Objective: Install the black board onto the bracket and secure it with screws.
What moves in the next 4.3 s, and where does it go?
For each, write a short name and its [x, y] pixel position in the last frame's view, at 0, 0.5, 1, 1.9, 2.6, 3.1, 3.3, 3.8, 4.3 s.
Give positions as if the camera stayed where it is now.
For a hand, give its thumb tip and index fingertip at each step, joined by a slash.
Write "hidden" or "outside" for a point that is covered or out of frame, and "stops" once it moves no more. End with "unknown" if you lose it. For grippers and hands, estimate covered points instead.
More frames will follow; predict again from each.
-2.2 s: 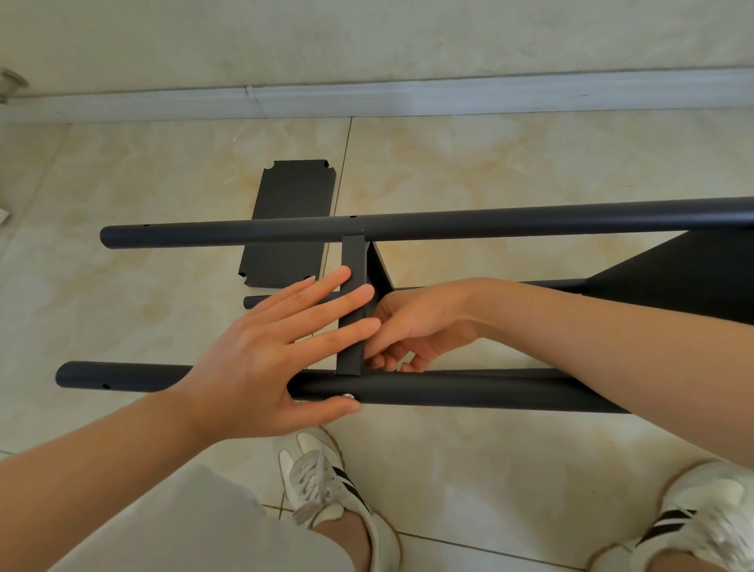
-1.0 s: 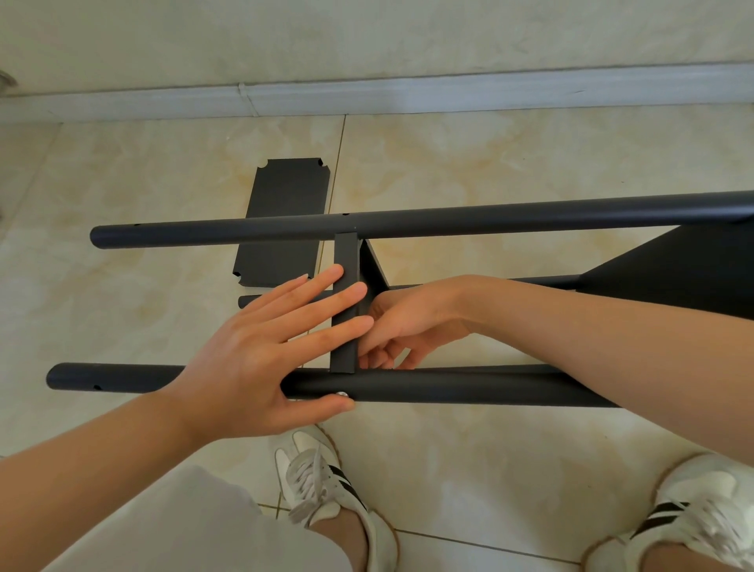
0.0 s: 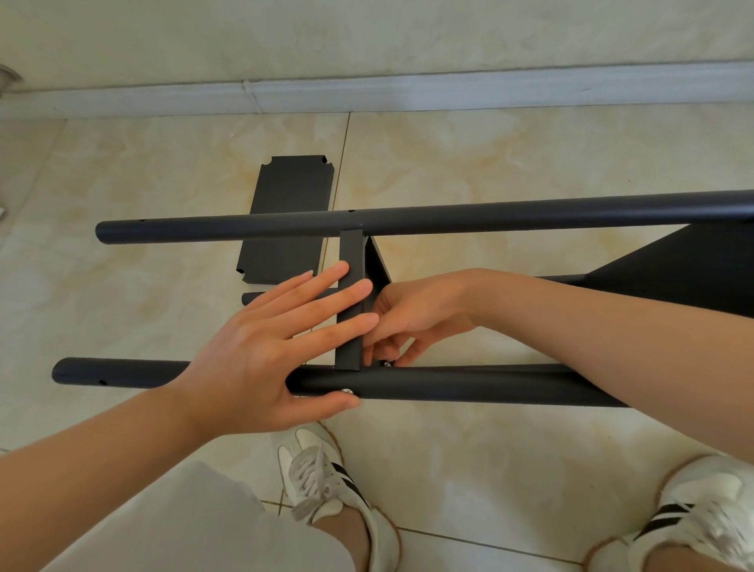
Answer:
black metal shelf rack: [370, 276] [369, 275] [367, 282] [371, 316] [373, 313] [350, 293] [314, 254] [346, 163] [604, 144]
left hand: [361, 390]/[371, 311] [361, 390]/[372, 312] [361, 385]/[374, 306] [374, 380]/[365, 311] [302, 360]/[304, 350] [276, 326]/[259, 307] [215, 249]/[195, 237] [238, 102]/[185, 34] [454, 160]/outside
right hand: [351, 351]/[370, 364] [355, 357]/[365, 365] [357, 354]/[364, 365] [439, 238]/[438, 248] [460, 210]/[430, 186] [460, 183]/[431, 159] [466, 154]/[439, 121] [566, 62]/[541, 30] outside

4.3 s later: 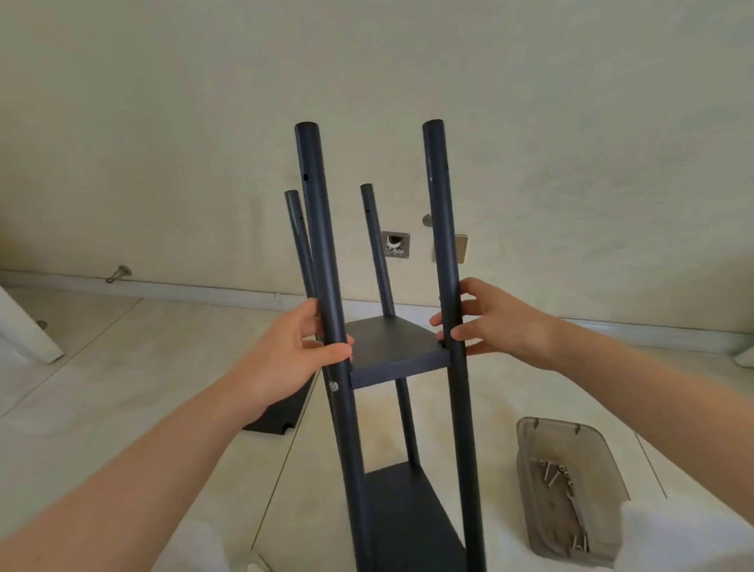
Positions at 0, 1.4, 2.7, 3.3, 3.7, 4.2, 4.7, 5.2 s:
translucent plastic hardware box: [571, 489] [571, 489] [571, 489] [571, 489] [571, 489] [554, 495] [485, 514] [484, 517]
left hand: [351, 347]/[348, 313] [329, 367]/[317, 339] [428, 436]/[416, 379] [425, 434]/[409, 393] [426, 434]/[408, 393] [424, 432]/[407, 392] [423, 433]/[404, 393] [421, 435]/[406, 400]
right hand: [453, 333]/[441, 299] [424, 378]/[413, 344] [422, 380]/[425, 380] [468, 393]/[461, 383] [533, 488]/[546, 482] [502, 510]/[514, 506] [429, 521]/[443, 537] [487, 525]/[477, 505]

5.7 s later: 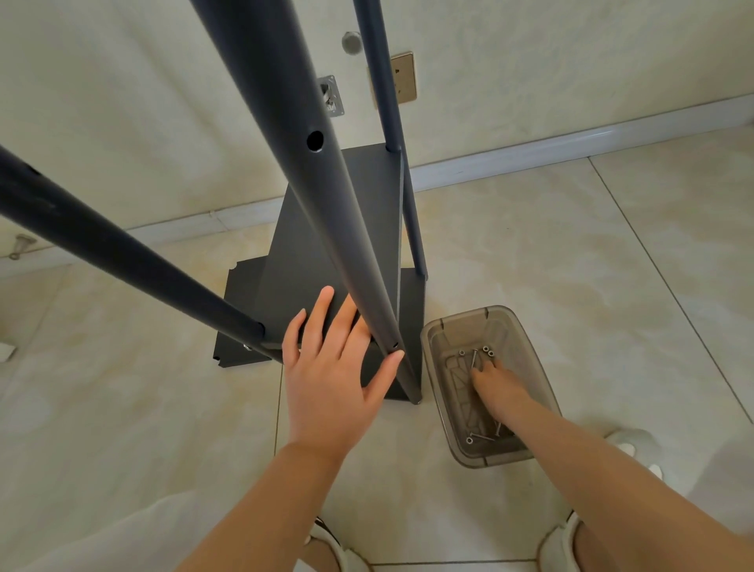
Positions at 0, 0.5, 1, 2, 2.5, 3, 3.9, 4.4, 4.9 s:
black metal shelf rack: [328, 242] [322, 245] [320, 249] [313, 251] [313, 254] [322, 251] [319, 252] [323, 250] [324, 248]
silver screw: hidden [463, 360] [426, 358] [401, 352] [399, 351] [398, 348] [399, 347] [402, 346] [407, 343]
left hand: [392, 346]/[369, 308] [390, 342]/[366, 307] [394, 343]/[371, 304] [368, 334]/[367, 297] [355, 328]/[362, 351] [372, 323]/[384, 322] [372, 322]/[385, 326] [375, 322]/[391, 325] [373, 321]/[389, 320]
right hand: [494, 393]/[479, 370] [468, 366]/[462, 365] [437, 362]/[434, 354] [403, 354]/[400, 347] [400, 353]/[402, 348] [401, 351]/[399, 346] [401, 350]/[407, 350] [404, 349]/[409, 349] [407, 346]/[414, 348]

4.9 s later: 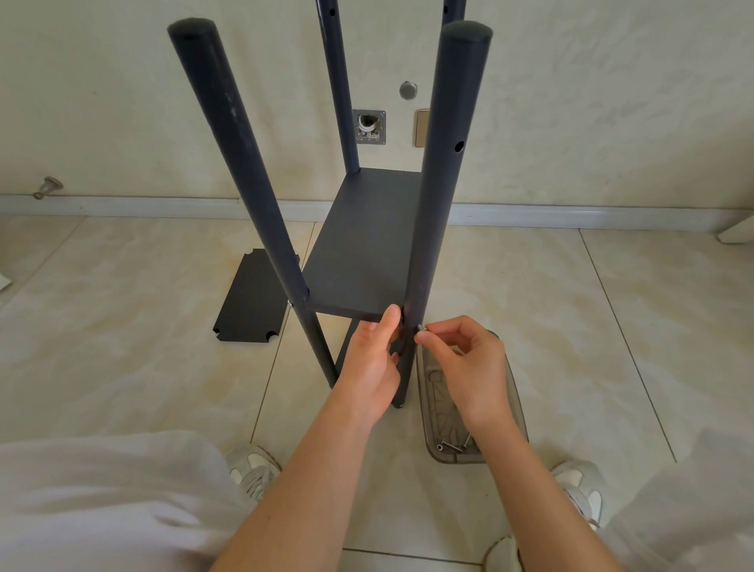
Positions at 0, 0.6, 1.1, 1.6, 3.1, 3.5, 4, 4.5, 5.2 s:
left hand: [393, 307]/[404, 311] [394, 310]/[401, 315] [393, 313]/[402, 316] [398, 311]/[405, 319] [397, 308]/[410, 318] [396, 310]/[407, 312] [393, 310]/[394, 314] [426, 346]/[394, 308] [424, 328]/[408, 294]
right hand: [420, 330]/[426, 332] [418, 332]/[424, 332] [417, 335]/[423, 336] [418, 332]/[412, 288] [414, 332]/[411, 314] [412, 333]/[405, 312] [407, 329]/[395, 291] [409, 330]/[395, 291] [438, 321]/[414, 293]

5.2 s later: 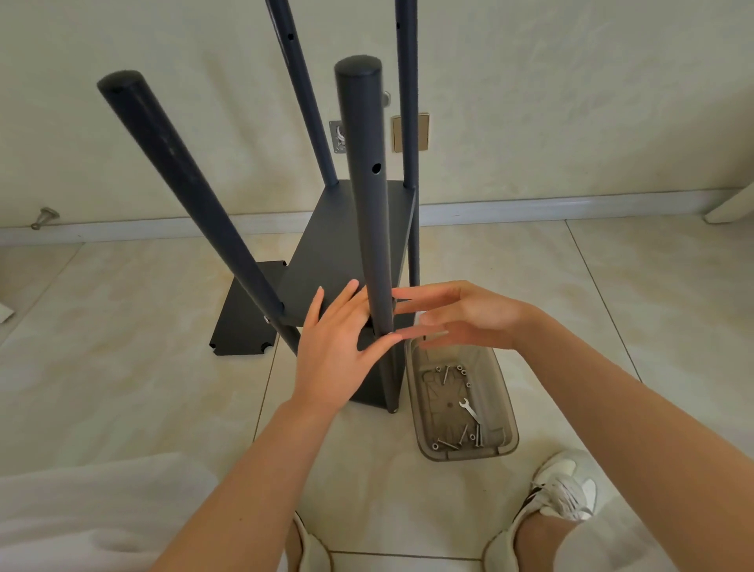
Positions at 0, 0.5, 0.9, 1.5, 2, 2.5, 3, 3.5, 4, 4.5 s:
black metal shelf rack: [342, 250] [361, 248] [364, 245] [367, 243] [369, 247] [368, 242] [345, 248] [307, 240] [276, 274] [269, 295]
translucent plastic hardware box: [461, 392] [461, 392] [461, 392] [461, 392] [488, 376] [517, 351] stops
left hand: [399, 330]/[384, 298] [392, 326]/[373, 304] [389, 328]/[369, 304] [392, 326]/[374, 300] [397, 326]/[378, 295] [403, 324]/[382, 295] [401, 334]/[384, 302] [349, 305]/[328, 270] [283, 327]/[269, 293] [277, 348]/[269, 326]
right hand: [413, 323]/[390, 296] [458, 386]/[452, 390] [443, 379]/[438, 366] [448, 379]/[443, 371] [491, 347]/[491, 346] [479, 325]/[478, 328] [399, 316]/[394, 323] [359, 298]/[362, 291] [328, 298]/[329, 298] [315, 310]/[313, 312]

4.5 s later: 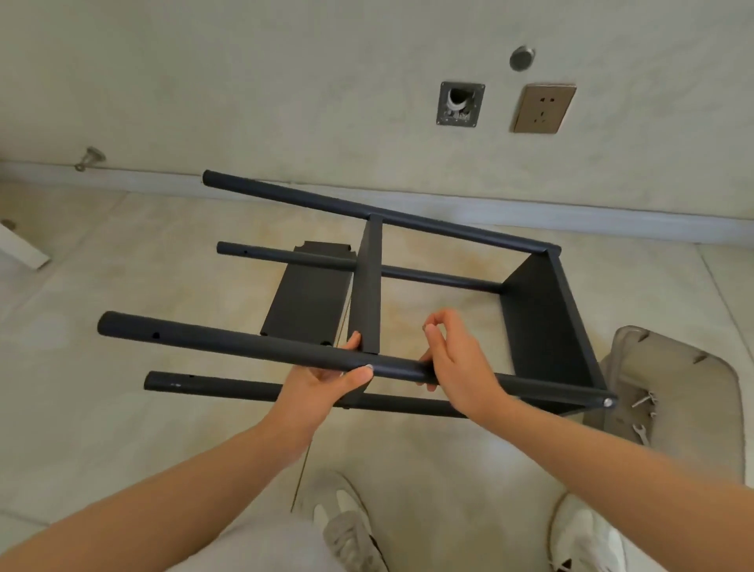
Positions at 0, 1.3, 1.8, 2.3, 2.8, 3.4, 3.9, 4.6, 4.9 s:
black metal shelf rack: [366, 301] [382, 312] [382, 311] [377, 318] stops
small silver nut: hidden [436, 349] [436, 350] [433, 367] hidden hidden hidden hidden hidden
left hand: [372, 372]/[361, 341] [396, 394]/[390, 428] [399, 396]/[388, 356] [397, 410]/[396, 355] stops
right hand: [425, 329]/[422, 331] [442, 352]/[430, 352] [443, 354]/[433, 355] [437, 370]/[427, 371] [415, 362]/[415, 373] [389, 385]/[384, 390] [388, 387]/[383, 396] [387, 394]/[381, 403] [389, 394]/[385, 397]

